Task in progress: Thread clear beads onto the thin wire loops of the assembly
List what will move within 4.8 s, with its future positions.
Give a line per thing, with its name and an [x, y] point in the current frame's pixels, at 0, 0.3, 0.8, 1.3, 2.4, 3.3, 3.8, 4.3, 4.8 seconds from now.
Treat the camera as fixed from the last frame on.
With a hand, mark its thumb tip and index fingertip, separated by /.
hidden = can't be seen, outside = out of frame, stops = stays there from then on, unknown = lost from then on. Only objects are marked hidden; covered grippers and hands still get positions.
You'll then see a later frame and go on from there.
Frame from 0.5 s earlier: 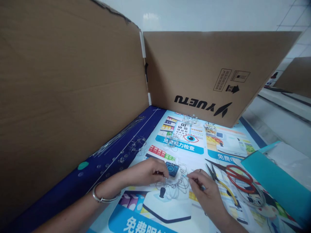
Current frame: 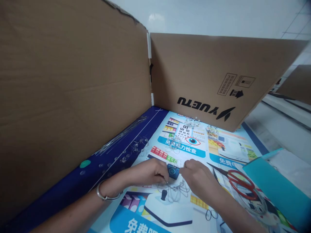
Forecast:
silver wire loop assembly: [177, 185] [175, 186] [175, 186] [175, 184] [176, 182] [178, 181] stops
left hand: [166, 180]/[168, 187] [164, 180]/[166, 189] [163, 181]/[167, 188] [163, 180]/[166, 184] [169, 180]/[174, 183] [170, 176]/[172, 178] stops
right hand: [188, 173]/[187, 180] [183, 172]/[179, 175] [181, 173]/[180, 177] [179, 171]/[180, 174] [180, 166]/[177, 167] [181, 164]/[179, 165] [195, 175]/[191, 175] [195, 185]/[189, 178] [186, 188]/[182, 180]

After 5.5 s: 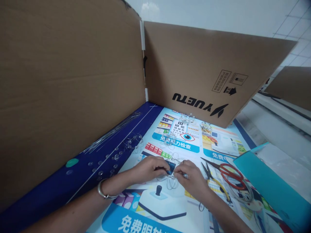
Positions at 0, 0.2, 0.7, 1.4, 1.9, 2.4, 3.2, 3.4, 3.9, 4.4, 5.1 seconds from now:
silver wire loop assembly: [173, 175] [174, 175] [178, 171] [177, 171] [177, 171] [176, 170] [176, 171] [177, 171] [176, 172] [176, 171] [180, 172]
left hand: [166, 172]/[170, 172] [166, 170]/[171, 169] [165, 170]/[173, 162] [166, 169]/[173, 162] [166, 170]/[174, 161] [164, 159]/[167, 156] [168, 163]/[172, 165] [168, 162]/[169, 163] [166, 163]/[167, 165] [165, 163]/[170, 164] [166, 164]/[171, 168]
right hand: [177, 173]/[174, 175] [181, 172]/[177, 172] [194, 160]/[190, 159] [188, 168]/[188, 172] [182, 166]/[180, 166] [186, 163]/[184, 160] [186, 163]/[183, 162] [186, 163]/[183, 163] [186, 164]/[182, 164] [189, 161]/[186, 160] [190, 161]/[188, 155]

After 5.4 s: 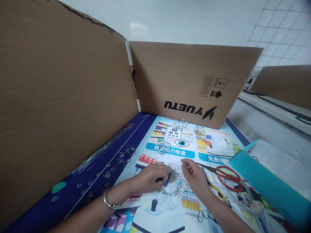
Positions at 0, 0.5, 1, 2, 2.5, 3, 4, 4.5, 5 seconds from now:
left hand: [159, 179]/[164, 183] [160, 180]/[163, 185] [159, 180]/[163, 185] [160, 180]/[164, 184] [163, 178]/[166, 181] [164, 176]/[170, 175] [167, 174]/[170, 175] [167, 176]/[168, 176] [166, 176]/[168, 178]
right hand: [184, 167]/[182, 161] [183, 169]/[181, 164] [182, 170]/[180, 165] [179, 171]/[177, 169] [182, 169]/[179, 167] [179, 173]/[178, 171] [177, 179]/[174, 172] [177, 178]/[173, 175] [176, 178]/[173, 176]

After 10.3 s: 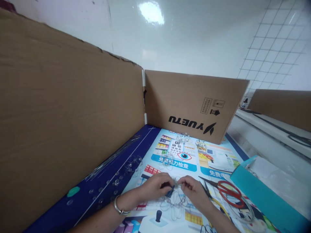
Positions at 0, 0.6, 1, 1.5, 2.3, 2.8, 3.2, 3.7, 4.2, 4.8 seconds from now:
left hand: [170, 188]/[173, 187] [168, 176]/[170, 178] [165, 155]/[169, 153] [166, 158]/[169, 157] [166, 155]/[168, 156] [169, 161]/[171, 158] [169, 161]/[170, 160] [167, 160]/[168, 161] stops

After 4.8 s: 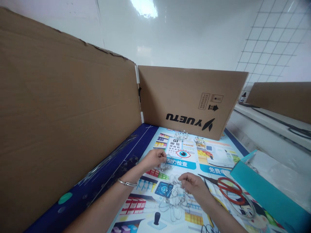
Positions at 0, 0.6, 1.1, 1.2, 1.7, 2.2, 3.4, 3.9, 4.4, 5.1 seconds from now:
silver wire loop assembly: [176, 196] [177, 194] [178, 195] [178, 195] [178, 195] [180, 189] [182, 175] [178, 171] [178, 170] [178, 174]
small wire piece with clear beads: [165, 164] [162, 161] [158, 161] [158, 161] [158, 160] [160, 155] [177, 162] [176, 164] [177, 165] [175, 169]
left hand: [166, 159]/[165, 160] [162, 154]/[163, 154] [158, 153]/[160, 154] [158, 153]/[160, 154] [159, 154]/[159, 153] [162, 149]/[161, 149] [175, 162]/[175, 161] [178, 173]/[178, 169] [173, 169]/[175, 168] [172, 172]/[174, 172]
right hand: [182, 181]/[180, 180] [185, 176]/[183, 176] [185, 177]/[183, 177] [185, 177]/[183, 177] [185, 177]/[183, 177] [190, 172]/[188, 171] [187, 165]/[183, 161] [181, 179]/[180, 166] [177, 185]/[181, 167] [175, 191]/[177, 170]

